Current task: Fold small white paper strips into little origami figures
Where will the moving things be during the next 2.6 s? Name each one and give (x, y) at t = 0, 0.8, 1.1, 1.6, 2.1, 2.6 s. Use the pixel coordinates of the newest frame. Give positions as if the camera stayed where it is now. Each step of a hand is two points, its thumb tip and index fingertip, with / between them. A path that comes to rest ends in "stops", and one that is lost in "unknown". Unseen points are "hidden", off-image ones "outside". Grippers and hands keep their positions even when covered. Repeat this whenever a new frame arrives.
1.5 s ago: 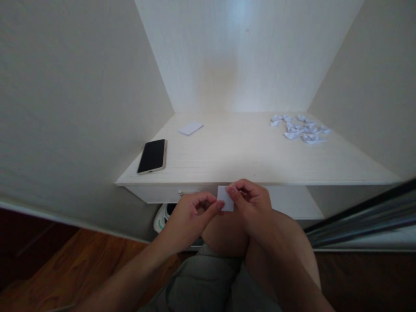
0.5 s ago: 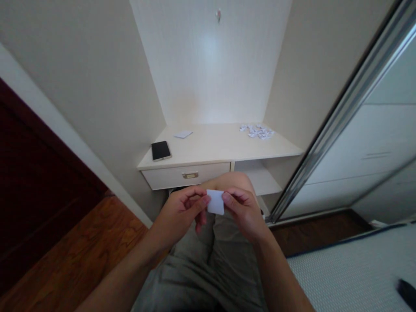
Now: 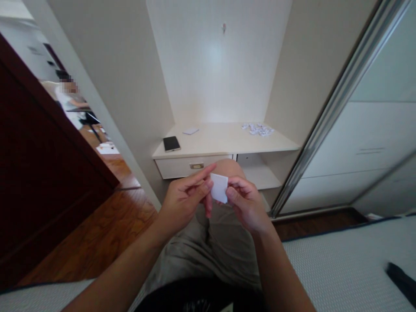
small folded white paper: (219, 188) (218, 169) (219, 168) (218, 170) (214, 172) (217, 173)
left hand: (213, 182)/(216, 164) (222, 174)/(218, 165) (221, 172)/(219, 163) stops
right hand: (227, 189)/(222, 186) (222, 172)/(221, 168) (222, 169)/(220, 168) (219, 172)/(220, 169) (217, 174)/(217, 172) (219, 175)/(217, 178)

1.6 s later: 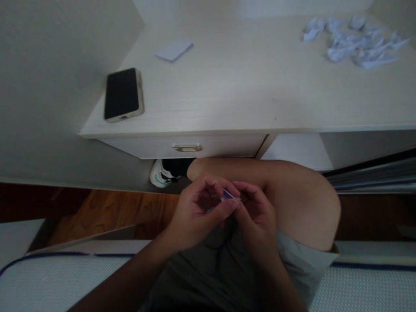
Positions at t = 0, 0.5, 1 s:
small folded white paper: (228, 197) (219, 192) (228, 196)
left hand: (235, 203)/(224, 199) (225, 202)/(227, 185) (230, 199)/(231, 179)
right hand: (231, 201)/(234, 187) (226, 198)/(227, 188) (231, 198)/(225, 204)

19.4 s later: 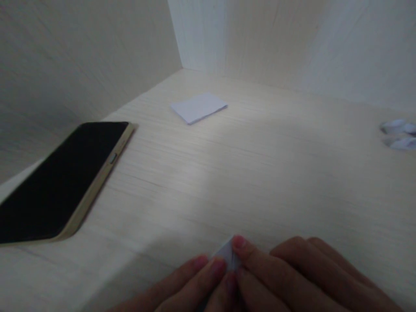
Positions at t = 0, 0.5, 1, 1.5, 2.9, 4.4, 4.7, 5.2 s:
small folded white paper: hidden hidden (231, 251) (248, 267) hidden hidden hidden hidden

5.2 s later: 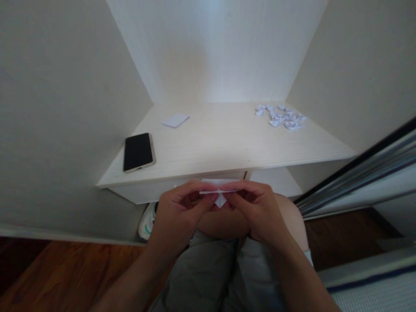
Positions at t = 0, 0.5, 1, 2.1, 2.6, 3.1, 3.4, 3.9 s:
small folded white paper: (220, 195) (219, 195) (221, 198) (225, 194) (227, 193) (231, 196) (229, 199) (225, 196)
left hand: (220, 194)/(220, 189) (216, 192)/(218, 192) (220, 192)/(225, 194) (228, 193)/(221, 185) (227, 193)/(215, 175) (232, 197)/(223, 179) (230, 199)/(216, 182) (226, 194)/(205, 194)
right hand: (224, 197)/(219, 190) (225, 197)/(222, 192) (226, 200)/(222, 193) (228, 196)/(238, 176) (230, 197)/(237, 183) (234, 199)/(237, 186) (234, 201)/(234, 187) (238, 194)/(245, 186)

